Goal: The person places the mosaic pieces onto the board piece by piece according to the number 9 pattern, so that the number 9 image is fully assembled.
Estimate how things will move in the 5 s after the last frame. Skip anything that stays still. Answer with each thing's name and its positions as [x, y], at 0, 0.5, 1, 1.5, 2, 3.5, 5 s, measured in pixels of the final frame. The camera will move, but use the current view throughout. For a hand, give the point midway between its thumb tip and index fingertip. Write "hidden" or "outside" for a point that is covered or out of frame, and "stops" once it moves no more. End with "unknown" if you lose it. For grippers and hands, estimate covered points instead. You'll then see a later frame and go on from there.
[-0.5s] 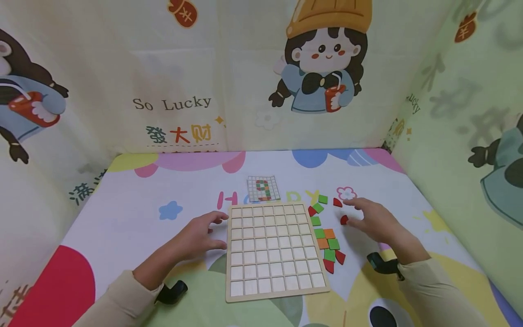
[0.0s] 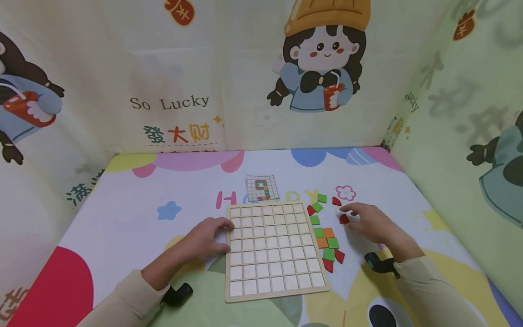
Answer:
red quarter-circle mosaic piece: [344, 219] [342, 220] [338, 219] [337, 218] [336, 216] [312, 210] [282, 214]
right hand: [344, 221] [344, 223] [340, 223] [336, 222] [335, 221] [311, 215] [279, 220]

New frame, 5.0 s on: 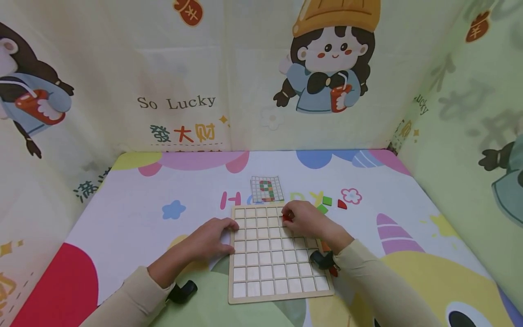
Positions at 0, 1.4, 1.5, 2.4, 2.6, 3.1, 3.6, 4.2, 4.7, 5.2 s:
right hand: [283, 222] [280, 224] [280, 224] [282, 223] [282, 223] [285, 219] [307, 208] [321, 209] [322, 212] [324, 212]

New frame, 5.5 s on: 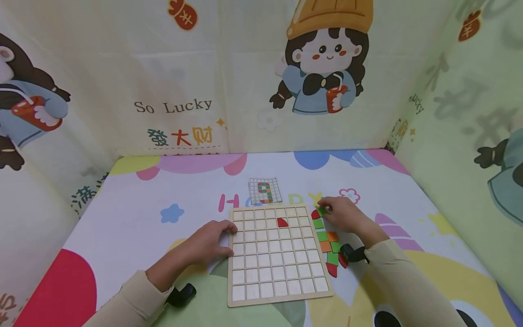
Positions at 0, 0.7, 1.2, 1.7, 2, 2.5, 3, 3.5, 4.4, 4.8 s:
green square mosaic piece: [321, 211] [323, 210] [320, 207] [312, 204] [302, 206] [291, 209] [280, 211] [275, 213] [272, 219] [271, 220]
right hand: [322, 212] [323, 210] [321, 208] [309, 206] [301, 207] [288, 210] [277, 212] [272, 215] [269, 220] [268, 222]

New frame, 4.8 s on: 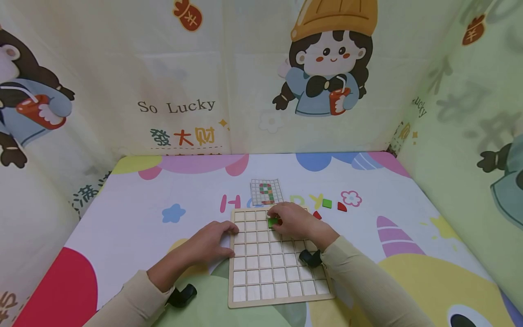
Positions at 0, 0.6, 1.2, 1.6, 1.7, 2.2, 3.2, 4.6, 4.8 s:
right hand: [270, 223] [269, 225] [269, 226] [271, 223] [273, 221] [299, 212] [315, 216] stops

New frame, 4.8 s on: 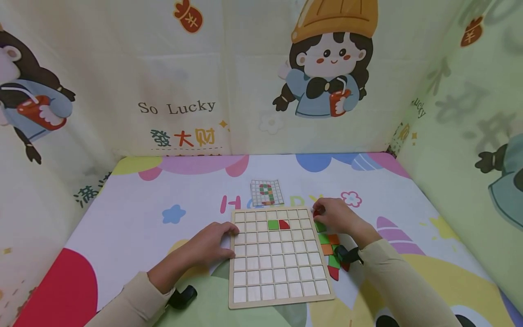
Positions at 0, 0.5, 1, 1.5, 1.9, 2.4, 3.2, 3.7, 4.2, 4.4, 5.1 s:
red quarter-circle mosaic piece: [316, 214] [318, 213] [318, 213] [319, 214] [318, 212] [306, 209] [286, 211] [274, 214] [266, 219] [265, 220] [263, 224]
right hand: [315, 217] [314, 216] [314, 215] [316, 217] [315, 215] [305, 211] [284, 213] [271, 215] [264, 220] [262, 222] [259, 226]

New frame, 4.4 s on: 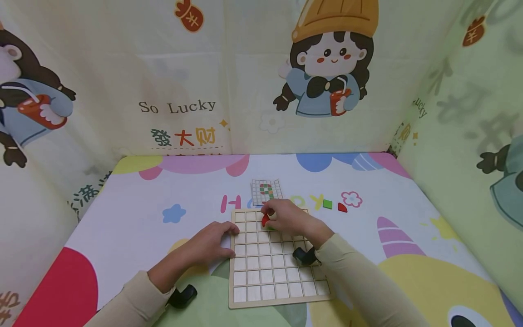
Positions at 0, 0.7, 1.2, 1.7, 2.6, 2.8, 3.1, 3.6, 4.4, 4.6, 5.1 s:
right hand: [262, 222] [260, 226] [259, 226] [259, 227] [261, 228] [263, 226] [274, 218] [302, 201] [328, 201] stops

